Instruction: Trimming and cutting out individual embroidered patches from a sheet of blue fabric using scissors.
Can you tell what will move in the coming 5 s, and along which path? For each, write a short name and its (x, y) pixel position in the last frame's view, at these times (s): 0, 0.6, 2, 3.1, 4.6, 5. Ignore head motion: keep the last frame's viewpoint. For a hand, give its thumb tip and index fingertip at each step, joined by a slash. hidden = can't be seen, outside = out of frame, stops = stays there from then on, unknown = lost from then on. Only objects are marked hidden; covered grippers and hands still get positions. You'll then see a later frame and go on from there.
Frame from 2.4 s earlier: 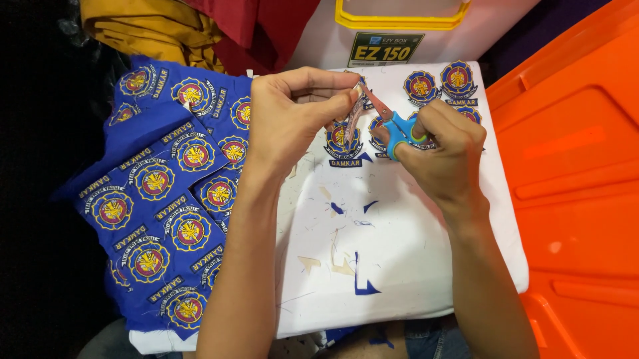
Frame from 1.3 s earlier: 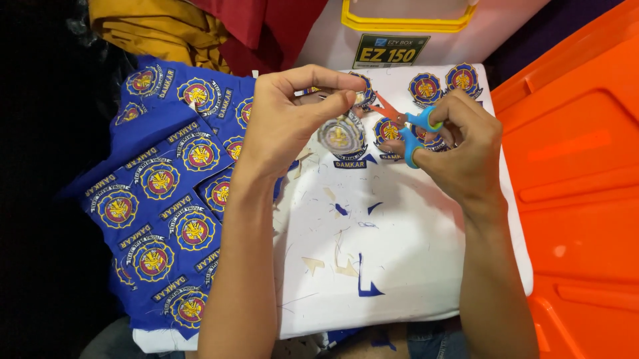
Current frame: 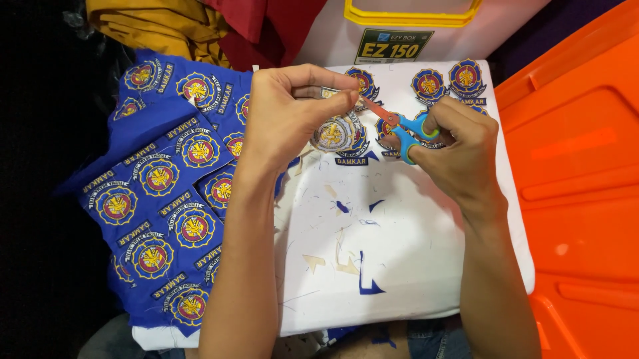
blue-handled scissors: (398, 123) (408, 118) (459, 94) (453, 96) (451, 95) (446, 97)
embroidered DAMKAR patch: (335, 125) (337, 124) (379, 129) (384, 131) (402, 135) (400, 135)
left hand: (357, 95)/(357, 86) (357, 94)/(356, 85) (379, 113)/(389, 92) (394, 111)/(390, 110) (400, 118)/(400, 115) (393, 118)/(396, 117)
right hand: (415, 140)/(443, 141) (432, 137)/(449, 141) (410, 119)/(438, 122) (405, 121)/(426, 123) (406, 117)/(434, 129) (403, 121)/(445, 135)

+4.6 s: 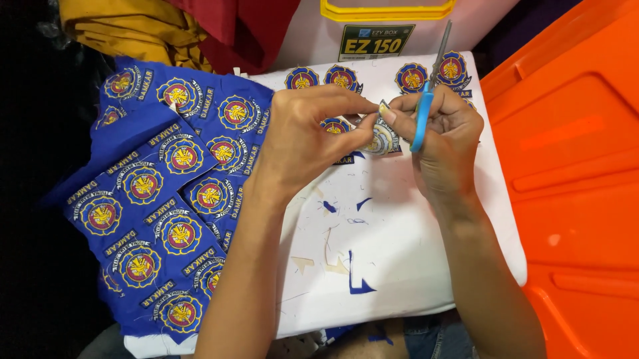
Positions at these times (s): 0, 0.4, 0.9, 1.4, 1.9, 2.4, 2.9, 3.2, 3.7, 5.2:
blue-handled scissors: (429, 89) (425, 91) (422, 92) (427, 90) (437, 84) (424, 91) (383, 117) (380, 117) (379, 118) (409, 105)
embroidered DAMKAR patch: (381, 132) (380, 132) (379, 132) (382, 129) (372, 129) (360, 122) (332, 115) (331, 119) (332, 119) (342, 111)
left hand: (377, 115)/(377, 112) (372, 115)/(374, 114) (370, 115)/(370, 116) (360, 115)/(363, 115) (376, 103)/(379, 108) (364, 94)/(363, 99) (334, 85)/(333, 92) (332, 88)/(331, 100) (334, 88)/(331, 101) (338, 90)/(339, 90)
right hand: (386, 114)/(415, 124) (383, 117)/(426, 130) (383, 118)/(425, 131) (386, 113)/(426, 129) (389, 110)/(415, 114) (383, 114)/(419, 129) (380, 122)/(419, 132) (401, 139)/(419, 134) (403, 141)/(418, 136) (372, 141)/(407, 140)

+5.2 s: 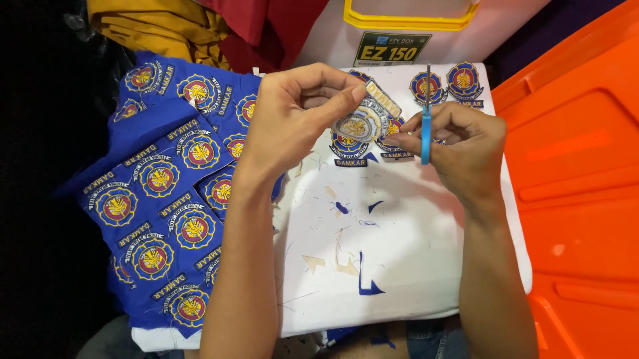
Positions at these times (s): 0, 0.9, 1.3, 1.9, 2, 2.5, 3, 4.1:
blue-handled scissors: (426, 112) (461, 98) (466, 93) (456, 97) (457, 94) (408, 122) (400, 141) (405, 138)
embroidered DAMKAR patch: (363, 114) (374, 126) (391, 116) (384, 106) (377, 91) (345, 62) (351, 75) (360, 80)
left hand: (362, 93)/(362, 93) (377, 100)/(384, 87) (384, 124)/(386, 116) (372, 115)/(372, 113) (367, 103)/(366, 94) (351, 78)/(351, 62) (357, 86)/(359, 75) (365, 91)/(368, 78)
right hand: (388, 145)/(423, 145) (409, 124)/(427, 125) (415, 116)/(446, 121) (407, 121)/(457, 133) (412, 119)/(461, 130) (374, 162)/(397, 151) (415, 189)/(393, 191) (427, 180)/(400, 192)

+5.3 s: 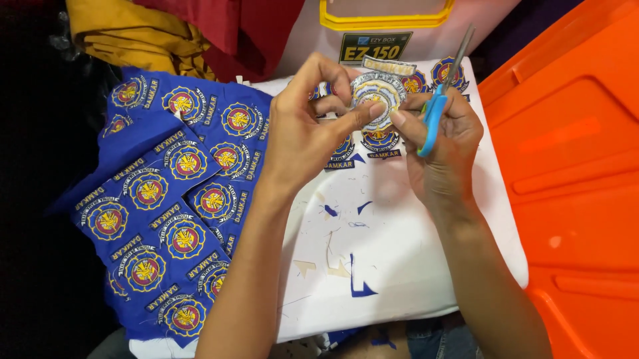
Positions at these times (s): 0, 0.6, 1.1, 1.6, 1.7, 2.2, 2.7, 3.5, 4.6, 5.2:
left hand: (381, 105)/(340, 103) (385, 115)/(386, 104) (382, 103)/(380, 103) (379, 111)/(376, 104) (379, 113)/(376, 102) (377, 114)/(377, 107) (375, 118)/(374, 107) (382, 115)/(380, 107) (386, 107)/(389, 104) (380, 107)/(379, 108)
right hand: (394, 115)/(416, 112) (394, 116)/(431, 130) (392, 117)/(433, 133) (394, 117)/(436, 129) (395, 116)/(438, 128) (391, 119)/(433, 133) (392, 116)/(434, 132) (396, 113)/(434, 127) (402, 109)/(428, 123) (396, 112)/(436, 128)

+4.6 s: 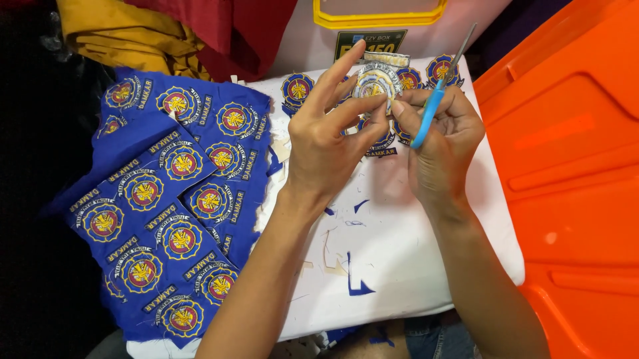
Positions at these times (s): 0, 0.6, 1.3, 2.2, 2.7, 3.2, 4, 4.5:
blue-handled scissors: (439, 88) (435, 90) (433, 92) (372, 127) (370, 124) (368, 122) (363, 127) (368, 122)
embroidered DAMKAR patch: (378, 87) (377, 83) (379, 83) (326, 59) (328, 61) (327, 60) (326, 58) (332, 59)
left hand: (381, 104)/(384, 101) (375, 104)/(374, 105) (385, 105)/(383, 100) (334, 74)/(336, 76) (335, 76)/(335, 80) (333, 78)/(334, 79) (334, 71)/(332, 69) (338, 73)/(336, 70)
right hand: (397, 106)/(423, 120) (391, 109)/(431, 125) (391, 111)/(431, 126) (360, 164)/(371, 180) (359, 157)/(376, 172) (356, 157)/(375, 170) (354, 161)/(374, 175) (366, 153)/(379, 174)

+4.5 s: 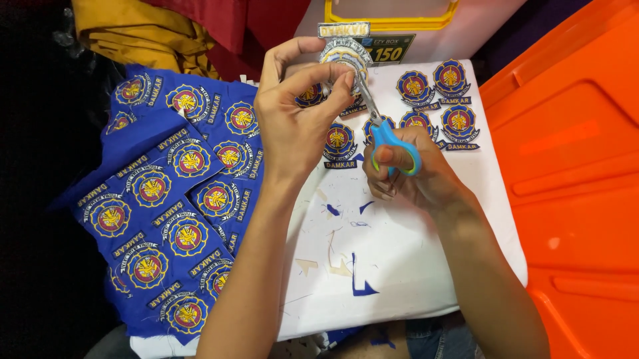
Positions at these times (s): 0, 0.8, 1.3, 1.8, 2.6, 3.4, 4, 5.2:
blue-handled scissors: (378, 124) (376, 124) (432, 97) (461, 84) (456, 87) (451, 99) (444, 101) (470, 87)
embroidered DAMKAR patch: (344, 60) (348, 63) (382, 91) (404, 83) (400, 87) (418, 94) (410, 97) (427, 89)
left hand: (350, 74)/(349, 71) (349, 81)/(349, 76) (376, 111)/(378, 103) (366, 182)/(374, 180) (369, 144)/(367, 116) (386, 112)/(381, 105) (379, 108)/(376, 99) (360, 183)/(386, 167)
right hand: (376, 153)/(387, 175) (367, 154)/(400, 169) (391, 122)/(416, 127) (411, 105)/(432, 111) (406, 109)/(426, 109) (403, 101)/(440, 131) (395, 104)/(430, 131) (419, 93)/(448, 122)

